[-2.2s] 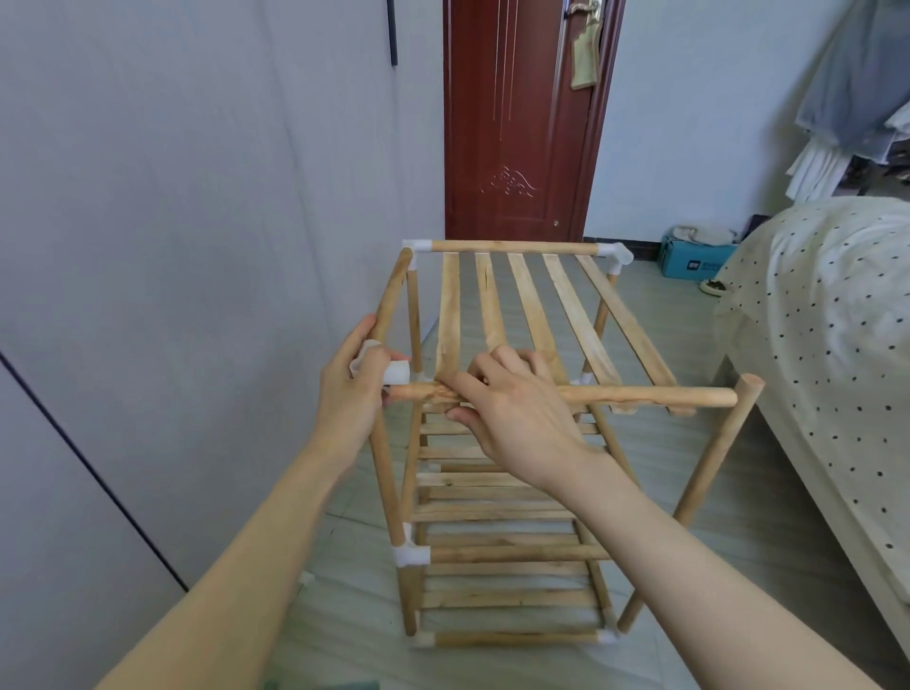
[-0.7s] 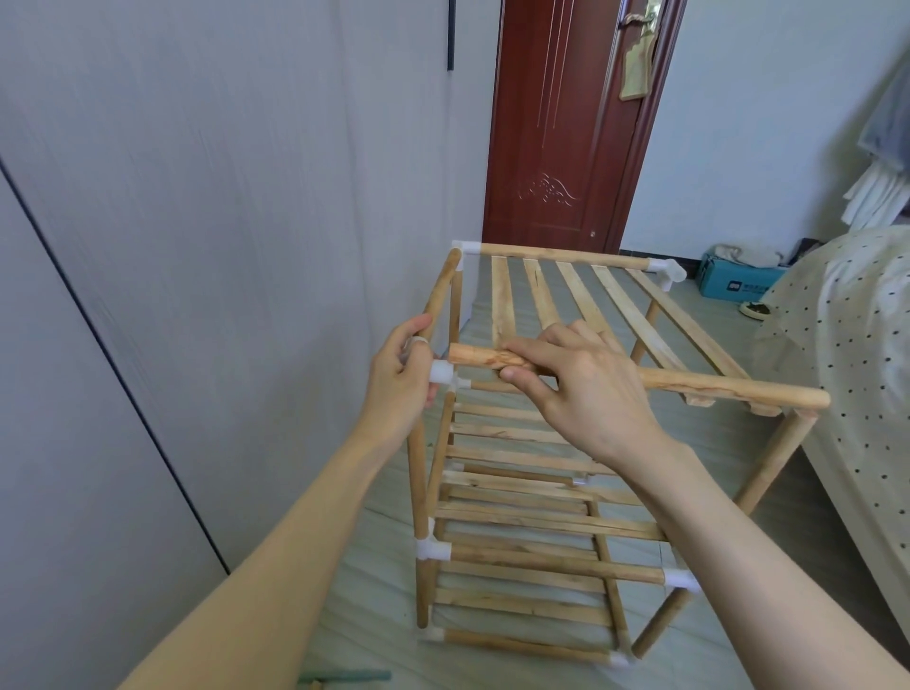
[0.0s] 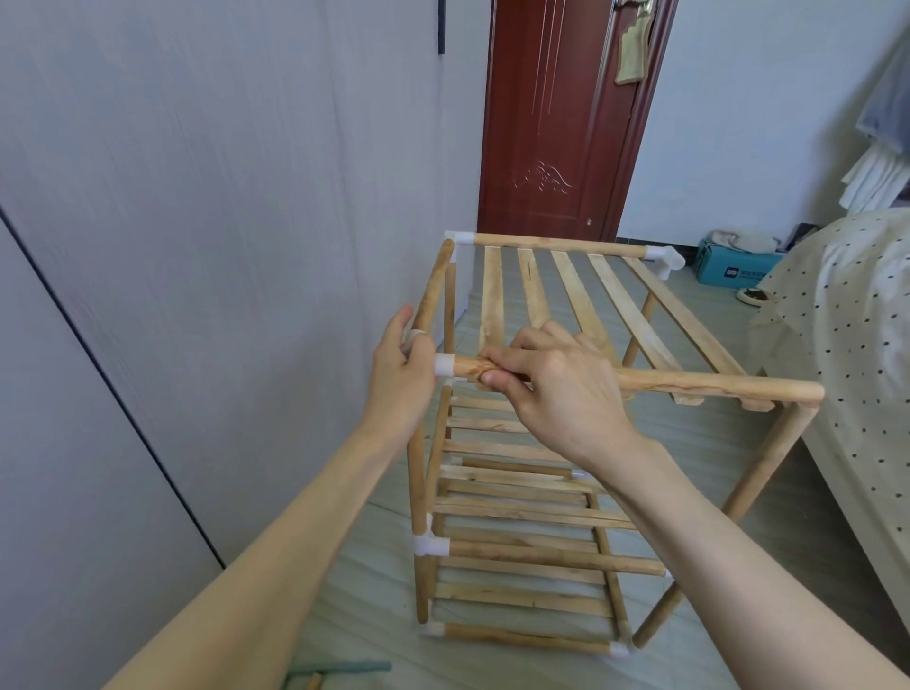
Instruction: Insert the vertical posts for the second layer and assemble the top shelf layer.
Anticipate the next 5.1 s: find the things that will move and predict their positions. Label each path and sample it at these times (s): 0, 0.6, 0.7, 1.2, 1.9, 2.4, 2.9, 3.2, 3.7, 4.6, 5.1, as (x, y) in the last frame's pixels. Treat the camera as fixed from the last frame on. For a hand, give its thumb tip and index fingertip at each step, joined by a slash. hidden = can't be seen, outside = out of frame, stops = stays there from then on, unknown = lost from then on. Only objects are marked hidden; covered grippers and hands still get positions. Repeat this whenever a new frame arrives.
white plastic corner connector: (319, 552) (319, 552) (319, 552) (319, 552) (319, 552) (319, 552) (319, 552) (319, 552) (319, 552) (317, 525) (488, 427)
left hand: (423, 329)/(414, 298) (439, 331)/(465, 322) (499, 352)/(494, 356) (508, 344)/(499, 342) (481, 305)/(514, 355) (487, 318)/(521, 345) (407, 328)/(438, 342) (341, 496)/(355, 499) (291, 604)/(306, 551) (305, 531)/(309, 511) (471, 417)/(488, 382)
right hand: (482, 365)/(475, 348) (533, 404)/(550, 360) (561, 410)/(579, 375) (580, 380)/(595, 372) (608, 388)/(606, 374) (608, 394)/(606, 377) (544, 480)/(517, 435) (439, 602)/(410, 570) (362, 620)/(371, 598) (347, 544)/(342, 557) (509, 400)/(469, 400)

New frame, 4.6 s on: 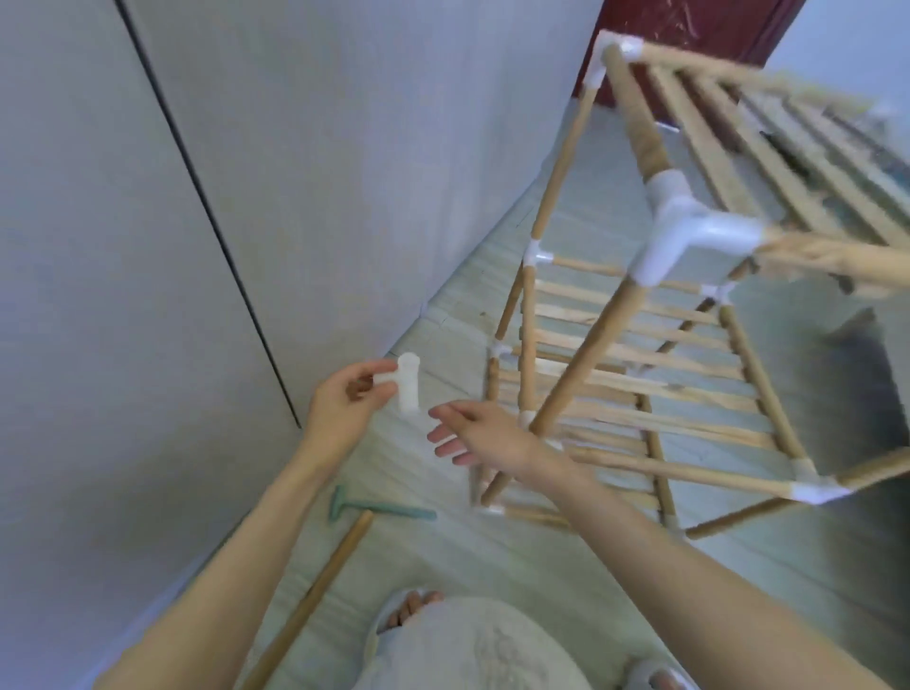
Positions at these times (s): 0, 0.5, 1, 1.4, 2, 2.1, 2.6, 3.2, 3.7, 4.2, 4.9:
wooden shelf rack frame: (661, 341) (661, 341) (661, 341) (623, 365) (615, 367) (618, 366) (619, 378) (617, 378) (619, 378) (628, 378) (630, 365)
slatted wooden shelf panel: (796, 156) (796, 156) (760, 161) (745, 162) (736, 162) (742, 161) (747, 166) (752, 168) (747, 167) (770, 156) (788, 158)
white plastic corner connector: (405, 381) outside outside outside outside outside outside outside outside stops
left hand: (391, 384)/(395, 365) (866, 281)/outside outside outside outside outside outside outside outside outside (394, 464)/(410, 449)
right hand: (438, 407)/(426, 417) outside/(838, 253) outside outside outside outside outside outside outside outside (454, 513)/(452, 494)

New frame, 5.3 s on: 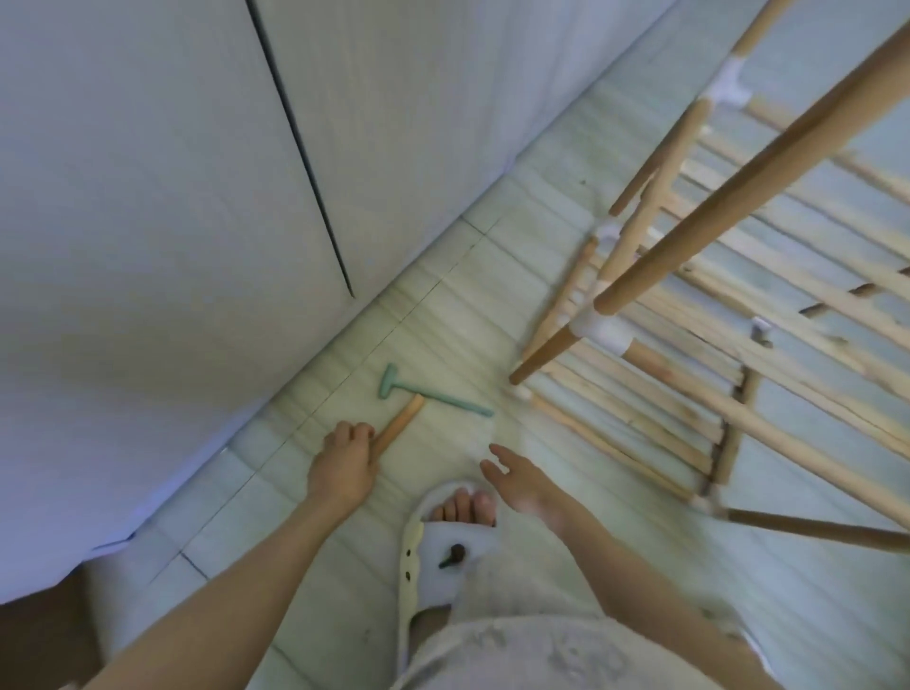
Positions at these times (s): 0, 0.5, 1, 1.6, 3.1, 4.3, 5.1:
wooden shelf rack frame: (754, 270) (754, 270) (754, 270) (779, 271) (837, 279) (809, 291) (777, 285)
round wooden rod: (348, 469) (381, 398) hidden hidden hidden hidden hidden
left hand: (374, 454)/(368, 436) (415, 362)/(431, 329) unknown
right hand: (479, 458)/(488, 440) (524, 367)/(503, 370) unknown

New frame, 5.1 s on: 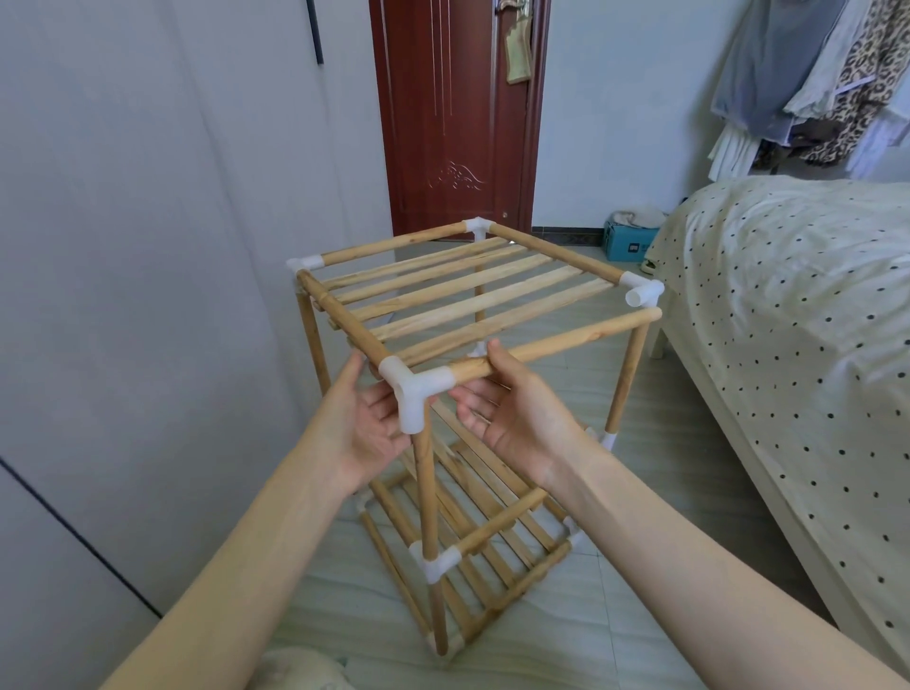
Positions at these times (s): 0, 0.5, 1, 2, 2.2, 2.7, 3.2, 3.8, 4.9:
slatted wooden shelf panel: (458, 292) (457, 290) (461, 291) (455, 296) (443, 293) (440, 292) (451, 307) stops
white plastic corner connector: (412, 388) (410, 388) (412, 384) (343, 379) (310, 372) (290, 372) (262, 375) (262, 372) (276, 366)
round wooden rod: (552, 344) (552, 344) (557, 346) (513, 353) (484, 353) (467, 363) (433, 390) (433, 381) (451, 369)
left hand: (367, 344)/(416, 376) (370, 321)/(399, 344) (383, 319)/(405, 344) (340, 311)/(350, 338) (324, 308)/(337, 324) (434, 306)/(424, 322) (644, 419)/(591, 360) (636, 398)/(599, 342) (640, 368)/(618, 341)
right hand: (481, 340)/(465, 364) (455, 338)/(439, 361) (465, 342)/(450, 355) (514, 354)/(484, 363) (646, 363)/(622, 368) (640, 342)/(603, 353) (643, 384)/(590, 405) (627, 381)/(601, 401) (617, 374)/(606, 388)

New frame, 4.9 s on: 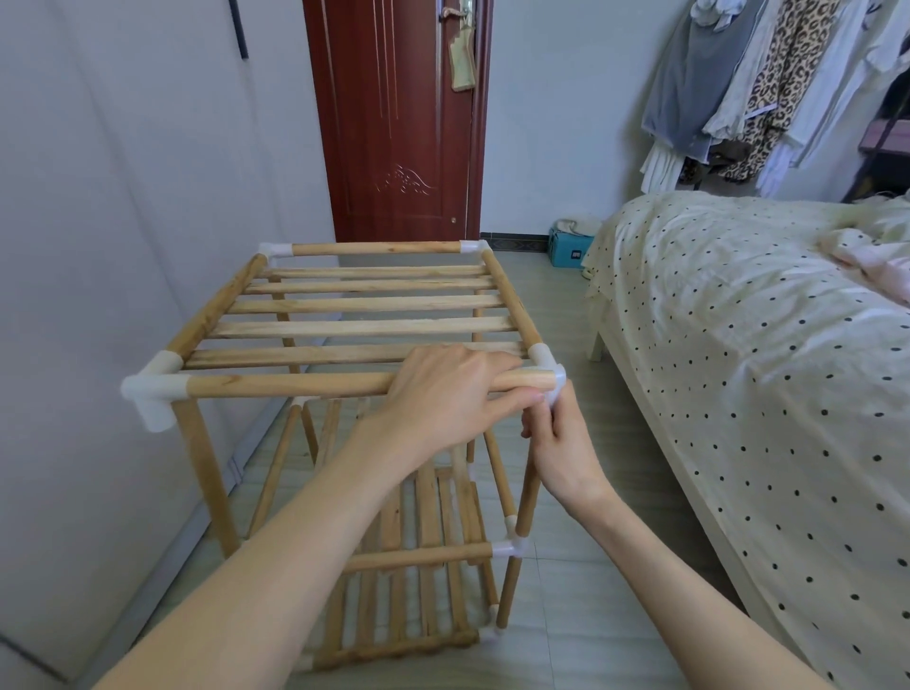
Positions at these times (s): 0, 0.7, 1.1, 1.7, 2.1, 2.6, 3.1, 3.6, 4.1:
wooden shelf rack frame: (391, 462) (370, 481) (381, 478) (416, 467) (413, 461) (412, 475) (412, 475) (412, 475) (425, 467)
slatted wooden shelf panel: (364, 312) (362, 318) (374, 313) (420, 299) (409, 298) (402, 304) (402, 304) (402, 304) (409, 302)
white plastic corner connector: (154, 388) (196, 404) (211, 406) (300, 404) (307, 416) (313, 398) (303, 426) (206, 448) (223, 411)
round wooden rod: (367, 383) (433, 382) (429, 384) (494, 366) (496, 346) (516, 361) (492, 354) (427, 360) (434, 369)
left hand: (546, 380)/(530, 352) (194, 388)/(258, 393) (237, 337)/(265, 364) (292, 319)/(310, 355) (285, 318)/(289, 348) (268, 321)/(274, 325) (357, 401)/(357, 397) (421, 374)/(436, 327) (419, 370)/(442, 331)
right hand: (531, 384)/(521, 398) (335, 451)/(345, 436) (298, 365)/(251, 383) (400, 343)/(377, 374) (419, 325)/(388, 368) (419, 327)/(396, 366) (452, 318)/(421, 358) (490, 307)/(448, 337) (611, 338)/(598, 328)

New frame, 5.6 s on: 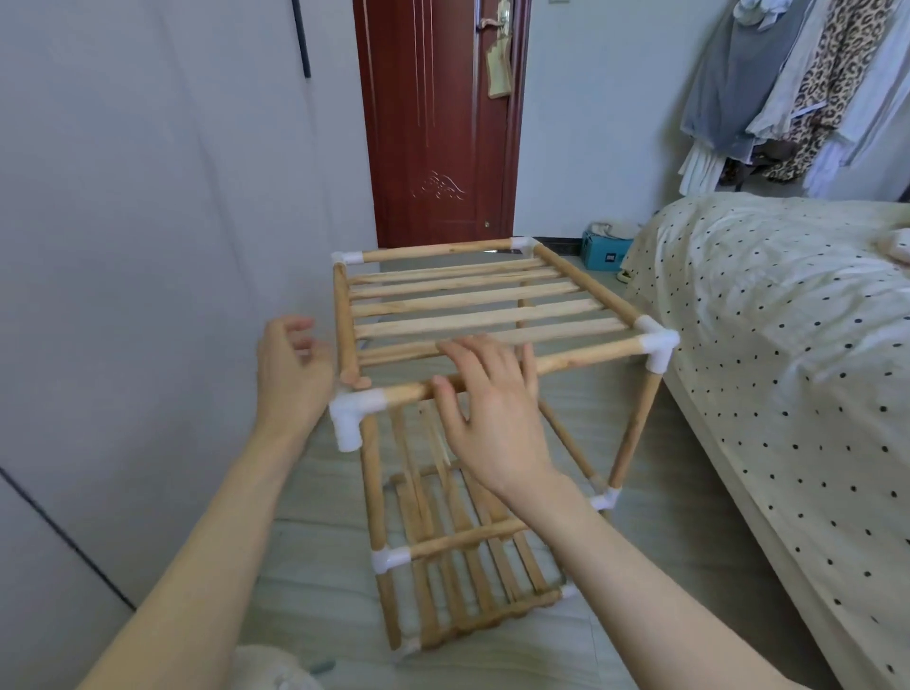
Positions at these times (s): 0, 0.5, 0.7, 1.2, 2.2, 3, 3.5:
wooden shelf rack frame: (476, 448) (477, 446) (490, 447) (511, 447) (516, 436) (519, 439) (524, 440)
slatted wooden shelf panel: (469, 302) (470, 305) (493, 305) (520, 305) (542, 299) (546, 300) (549, 300)
white plastic corner connector: (351, 413) (432, 422) (545, 428) (556, 426) (634, 417) (647, 407) (653, 408)
round wooden rod: (515, 370) (565, 358) (627, 349) (637, 350) (677, 333) (685, 333) (688, 332)
left hand: (316, 340)/(312, 319) (407, 369)/(433, 387) (490, 399)/(503, 404) (514, 405)/(571, 366) (625, 431)/(616, 378) (638, 405)/(608, 385) (656, 412)/(632, 385)
right hand: (439, 376)/(440, 350) (480, 352)/(475, 401) (578, 348)/(562, 393) (577, 384)/(563, 405) (652, 373)/(632, 376) (650, 344)/(627, 376) (664, 354)/(655, 383)

